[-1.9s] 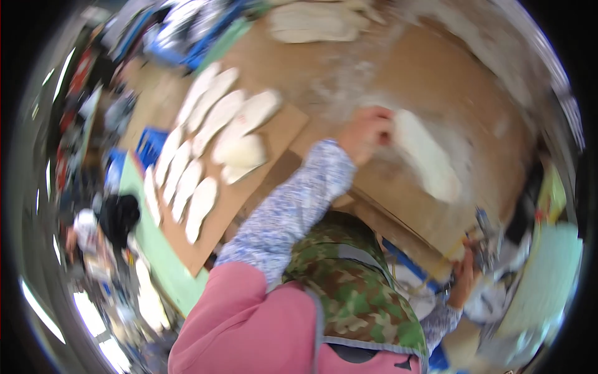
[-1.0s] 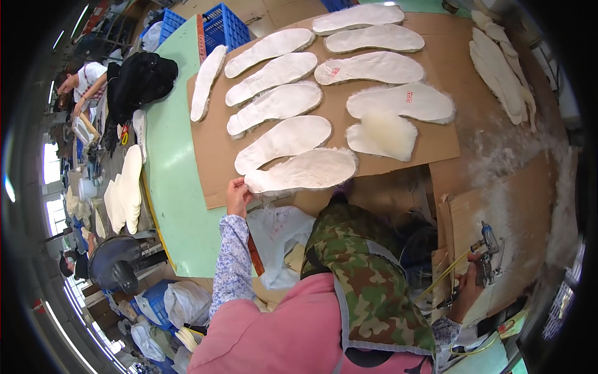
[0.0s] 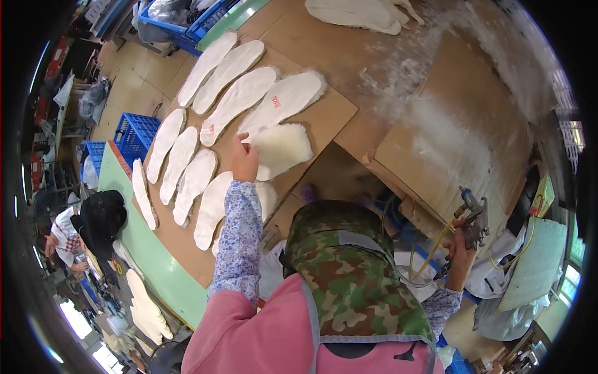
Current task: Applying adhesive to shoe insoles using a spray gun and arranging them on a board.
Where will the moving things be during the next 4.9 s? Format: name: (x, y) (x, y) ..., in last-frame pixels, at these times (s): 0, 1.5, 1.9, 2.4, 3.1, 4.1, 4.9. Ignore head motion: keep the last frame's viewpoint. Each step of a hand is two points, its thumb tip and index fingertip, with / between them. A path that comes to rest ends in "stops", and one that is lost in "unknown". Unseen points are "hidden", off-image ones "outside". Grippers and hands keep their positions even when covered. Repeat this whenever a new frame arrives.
metal spray gun: (473, 217) (501, 208) stops
white fleece insole: (278, 150) (335, 139) (304, 108) (285, 128) (307, 91) (196, 229) (169, 235)
left hand: (254, 148)/(247, 135) (308, 126)/(295, 99) (300, 114)/(290, 83) (264, 141)/(261, 113) (346, 162)/(311, 142) (191, 266)/(182, 262) (181, 269)/(179, 268)
right hand: (461, 229)/(462, 219) (367, 165)/(380, 132) (310, 121)/(310, 90) (281, 132)/(281, 99) (314, 105)/(319, 77) (205, 194)/(206, 183) (164, 201)/(164, 199)

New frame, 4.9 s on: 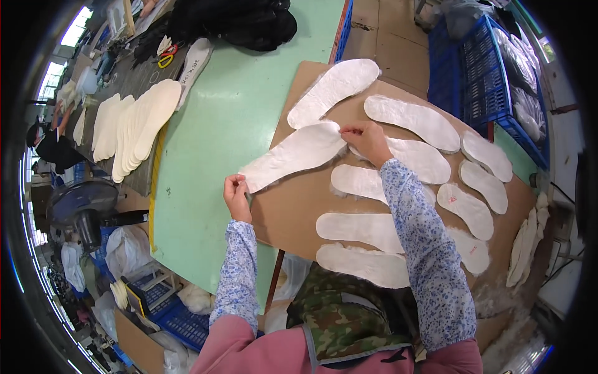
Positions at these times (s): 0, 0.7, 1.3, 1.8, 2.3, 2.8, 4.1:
white insole with red mid-sole stamp: (469, 251) (469, 251) (469, 251) (470, 254) (448, 260) (289, 208) (297, 207)
white insole with red heel stamp: (465, 209) (465, 209) (465, 209) (465, 209) (465, 209) (465, 209) (474, 219)
left hand: (242, 182)/(241, 178) (238, 183)/(242, 182) (227, 176)/(220, 175) (433, 227)/(440, 216) (388, 256)/(390, 237) (240, 230)/(237, 228) (448, 193)/(455, 186)
right hand: (344, 136)/(343, 132) (406, 149)/(403, 143) (474, 285)/(476, 281) (479, 263)/(478, 260) (482, 254)/(480, 249) (339, 182)/(336, 180) (485, 231)/(485, 226)

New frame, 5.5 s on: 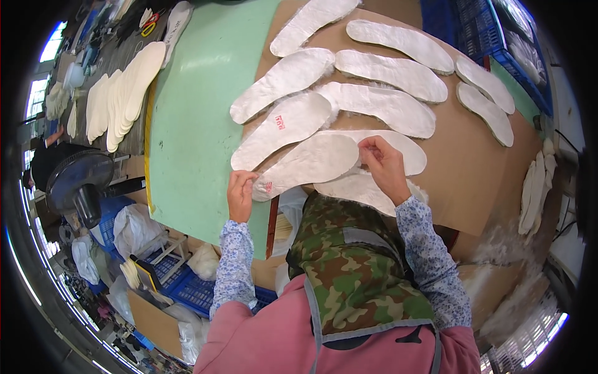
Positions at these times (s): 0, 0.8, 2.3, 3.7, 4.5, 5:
metal spray gun: (435, 341) (435, 341) (420, 343) (457, 331) (434, 354) (439, 347)
white insole with red heel stamp: (306, 165) (364, 226) hidden hidden hidden hidden
white fleece insole: (531, 196) (531, 196) (553, 230) (458, 307) (451, 304) (450, 301)
left hand: (250, 180)/(255, 179) (431, 182)/(437, 173) (565, 219)/(567, 219) (463, 285)/(471, 286) (436, 322)/(442, 329) (438, 308)/(440, 316)
right hand: (362, 151)/(362, 149) (448, 306)/(438, 307) (409, 343)/(407, 343) (443, 332)/(448, 329) (422, 348)/(426, 346) (428, 344)/(429, 343)

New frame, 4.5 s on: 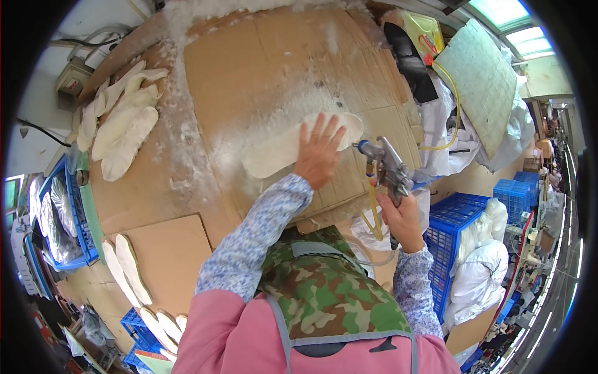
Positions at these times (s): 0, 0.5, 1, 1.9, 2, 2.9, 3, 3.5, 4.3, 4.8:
metal spray gun: (387, 166) (368, 155) (378, 155) (326, 164) (320, 166) (279, 185) (285, 182) (327, 164) (354, 156) (390, 150)
left hand: (339, 154)/(347, 130) (316, 167)/(328, 150) (311, 170)/(325, 152) (282, 186)/(292, 162) (278, 188)/(287, 164) (264, 200)/(264, 177) (265, 200)/(264, 177) (262, 200)/(264, 177) (250, 187)/(254, 175) (228, 174)/(229, 161)
right hand: (380, 196)/(376, 184) (371, 183)/(372, 172) (378, 180)/(381, 172) (339, 189)/(343, 178) (334, 189)/(339, 179) (301, 207)/(301, 191) (304, 203)/(305, 187) (336, 188)/(339, 173) (356, 180)/(360, 167) (382, 173)/(387, 160)

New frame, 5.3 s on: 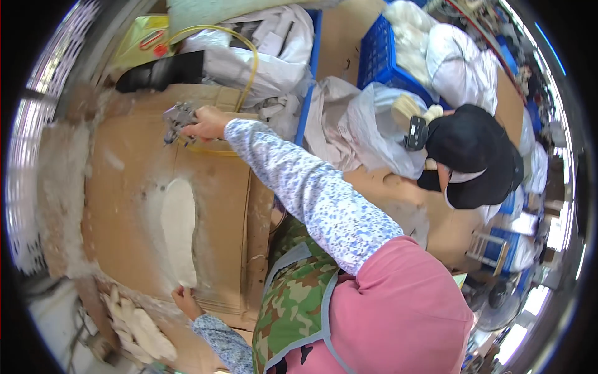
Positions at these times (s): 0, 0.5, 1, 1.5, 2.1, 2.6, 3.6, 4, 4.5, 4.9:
metal spray gun: (180, 122) (190, 120) (192, 115) stops
white fleece insole: (179, 232) (172, 238) (169, 239) (152, 240) (199, 331) (259, 355) (244, 367) stops
white fleece insole: (152, 335) (152, 335) (152, 335) (152, 335) (152, 335) (152, 335) (152, 335) (152, 335) (156, 337) (142, 357)
left hand: (184, 287)/(180, 286) (175, 291)/(170, 287) (145, 302)/(140, 291) (113, 308)/(102, 279) outside (296, 369)/(291, 373) outside (196, 354)/(191, 353) (163, 354)/(161, 357) (126, 362)/(113, 358)
right hand: (179, 136)/(198, 137) (201, 142)/(211, 122) (253, 192)/(253, 173) (297, 230)/(293, 218) (195, 264)/(194, 266) (223, 347)/(221, 345) (213, 364)/(195, 352) (187, 341)/(190, 337) (187, 311)/(186, 308) (133, 358)/(117, 350)

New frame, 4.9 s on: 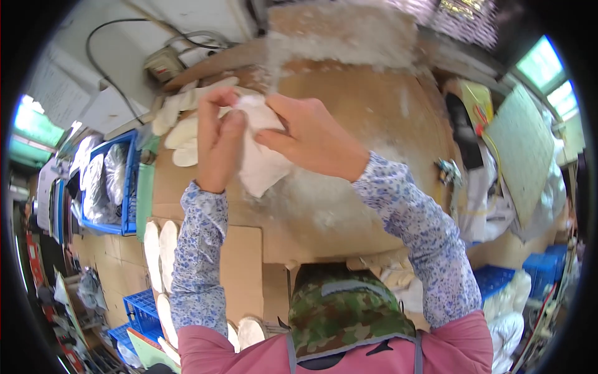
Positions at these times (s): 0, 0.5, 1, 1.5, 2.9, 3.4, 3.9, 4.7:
metal spray gun: (449, 176) (449, 176) (446, 179) (475, 174) (441, 214) (439, 215) (428, 214) (411, 218)
white fleece insole: (260, 148) (396, 177) (375, 199) (379, 198) (374, 201) (374, 201) (374, 201) (378, 197)
left hand: (242, 116)/(237, 90) (350, 213)/(350, 200) (325, 220)/(317, 199) (325, 220)/(317, 203) (400, 215)/(415, 203) (394, 219)/(408, 206) (385, 222)/(400, 209) (353, 231)/(367, 214)
right hand: (269, 135)/(275, 107) (439, 162)/(433, 155) (460, 191)/(458, 197) (469, 192)/(468, 192) (436, 233)/(439, 226) (435, 232)/(438, 226) (425, 233)/(428, 224) (406, 239)/(409, 230)

